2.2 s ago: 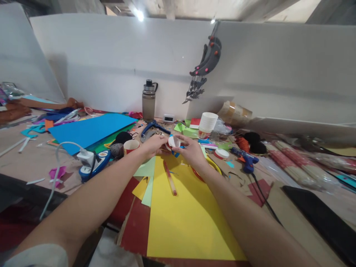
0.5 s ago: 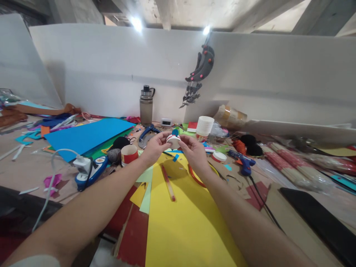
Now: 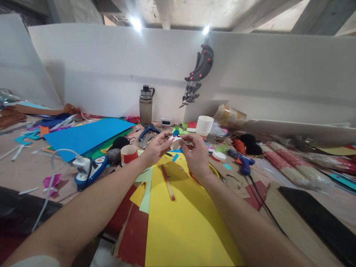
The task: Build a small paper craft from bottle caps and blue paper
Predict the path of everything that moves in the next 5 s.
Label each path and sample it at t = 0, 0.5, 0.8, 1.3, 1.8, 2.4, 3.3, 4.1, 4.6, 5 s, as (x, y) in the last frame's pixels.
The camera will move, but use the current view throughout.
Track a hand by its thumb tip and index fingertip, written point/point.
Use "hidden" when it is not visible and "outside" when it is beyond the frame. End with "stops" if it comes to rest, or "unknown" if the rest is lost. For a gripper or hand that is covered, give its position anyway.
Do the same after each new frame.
red-rimmed cap with blue paper strips: (174, 138) (171, 138) (171, 137) (170, 136) (171, 138) (171, 139) (171, 147) stops
right hand: (181, 141)/(182, 138) (174, 145)/(177, 133) (174, 146)/(177, 132) (175, 142)/(177, 133) (174, 144)/(177, 134) (174, 146)/(175, 133) (176, 144)/(175, 146) (178, 143)/(175, 143) (179, 141)/(178, 141) (178, 141)/(178, 141)

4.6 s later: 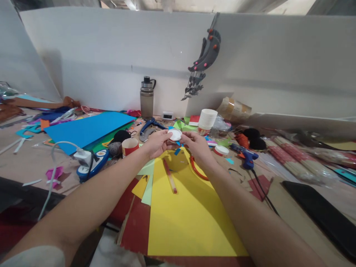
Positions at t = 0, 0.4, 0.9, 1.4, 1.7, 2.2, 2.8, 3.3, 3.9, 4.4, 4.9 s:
red-rimmed cap with blue paper strips: (175, 142) (174, 141) (175, 140) (174, 141) (175, 143) (175, 143) (175, 144) (173, 132) (177, 131) (176, 134) (176, 135)
left hand: (174, 133)/(179, 131) (171, 131)/(178, 131) (170, 129)/(176, 129) (174, 128)/(174, 131) (175, 129)/(174, 133) (172, 128)/(172, 132) (174, 130)/(173, 134) (175, 133)/(173, 131) (177, 136)/(176, 132) (181, 139)/(173, 137) (179, 141)/(170, 137)
right hand: (181, 134)/(179, 134) (180, 134)/(180, 134) (179, 136)/(179, 132) (177, 141)/(177, 135) (177, 140)/(177, 136) (177, 140)/(178, 139) (177, 142)/(178, 141) (181, 137)/(179, 133) (182, 135)/(184, 131) (183, 135)/(180, 131) (184, 134)/(188, 132)

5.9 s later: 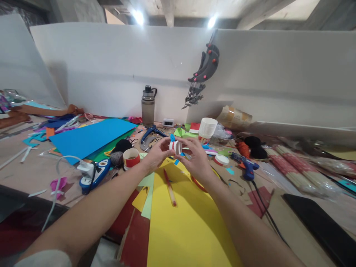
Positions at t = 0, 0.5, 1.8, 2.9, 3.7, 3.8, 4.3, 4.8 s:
white round cap: (178, 148) (178, 147) (188, 145) (162, 134) (154, 128) (155, 128) (158, 131) (159, 132)
red-rimmed cap with blue paper strips: (172, 146) (173, 145) (175, 160) (168, 162) stops
red and yellow handled scissors: (199, 176) (199, 176) (199, 176) (195, 167) (181, 159) stops
left hand: (176, 151)/(176, 140) (177, 151)/(177, 140) (173, 157)/(171, 146) (151, 127)/(166, 133) (147, 123)/(156, 128) (147, 123)/(155, 128) (151, 123)/(159, 131) (152, 124)/(160, 131)
right hand: (175, 154)/(175, 138) (175, 153)/(177, 140) (193, 140)/(187, 140) (201, 171)/(198, 170) (173, 161)/(172, 160) (173, 162)/(175, 166) (171, 165)/(178, 170) (172, 164)/(177, 170)

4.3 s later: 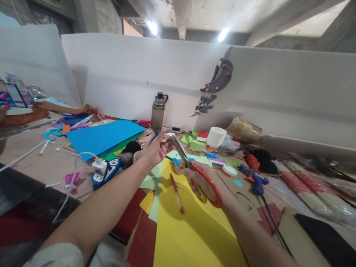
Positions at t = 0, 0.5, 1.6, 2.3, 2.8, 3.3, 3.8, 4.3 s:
left hand: (163, 128)/(170, 135) (164, 128)/(171, 135) (166, 129)/(168, 134) (171, 135)/(173, 133) (169, 135)/(167, 138) (171, 135)/(168, 134) (173, 136)/(170, 134) (173, 138)/(171, 135)
right hand: (182, 170)/(188, 175) (182, 169)/(186, 176) (183, 168)/(187, 176) (187, 167)/(192, 181) (188, 162)/(188, 175) (193, 164)/(190, 159) stops

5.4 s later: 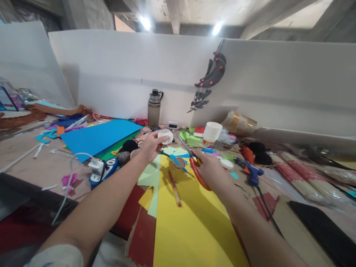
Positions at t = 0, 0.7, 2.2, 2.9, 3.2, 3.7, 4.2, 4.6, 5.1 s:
white round cap: (165, 136) (164, 135) (166, 135) (179, 150) (180, 150) (185, 158) (185, 162) (184, 159) (189, 155)
red-rimmed cap with blue paper strips: (178, 163) (178, 163) (178, 163) (178, 163) (178, 163) (178, 163) (176, 161) (178, 155) (181, 155)
red and yellow handled scissors: (194, 158) (193, 158) (199, 157) (201, 167) (206, 181) stops
left hand: (170, 137)/(169, 133) (169, 137)/(168, 132) (171, 138)/(169, 136) (180, 152)/(181, 150) (183, 154)/(181, 148) (184, 158)/(185, 147) (175, 163)/(174, 168) (179, 157)/(177, 158) (185, 153)/(183, 153)
right hand: (192, 159)/(187, 152) (191, 159)/(187, 150) (197, 159)/(199, 154) (195, 160)/(198, 152) (186, 158)/(180, 144) (183, 165)/(180, 150) (180, 166)/(182, 162) (181, 164)/(183, 154) (185, 159)/(188, 148)

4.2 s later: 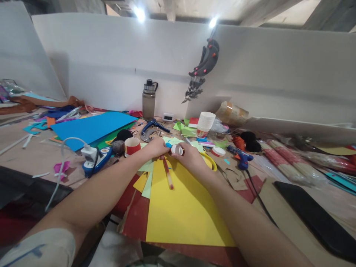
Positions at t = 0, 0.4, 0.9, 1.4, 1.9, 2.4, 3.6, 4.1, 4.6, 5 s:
white round cap: (178, 150) (178, 147) (182, 143) (183, 144) (183, 143) (181, 138) (179, 138) (183, 141) stops
red-rimmed cap with blue paper strips: (169, 148) (172, 142) (174, 142) (176, 142) (177, 140) (177, 143) (177, 144) (181, 136) stops
left hand: (169, 152)/(167, 156) (173, 146)/(171, 146) (178, 140)/(176, 141) (180, 142)/(177, 138) (185, 145)/(181, 139) (182, 135)/(177, 140) (176, 134)/(180, 137) (182, 139)/(182, 139) (185, 145)/(184, 139) (184, 143)/(183, 138)
right hand: (173, 154)/(176, 150) (174, 152)/(176, 142) (178, 146)/(181, 136) (178, 147)/(181, 139) (180, 146)/(183, 136) (181, 141)/(179, 136) (187, 137)/(183, 136) (184, 140)/(184, 139) (185, 139)/(184, 136) (185, 139)/(184, 136)

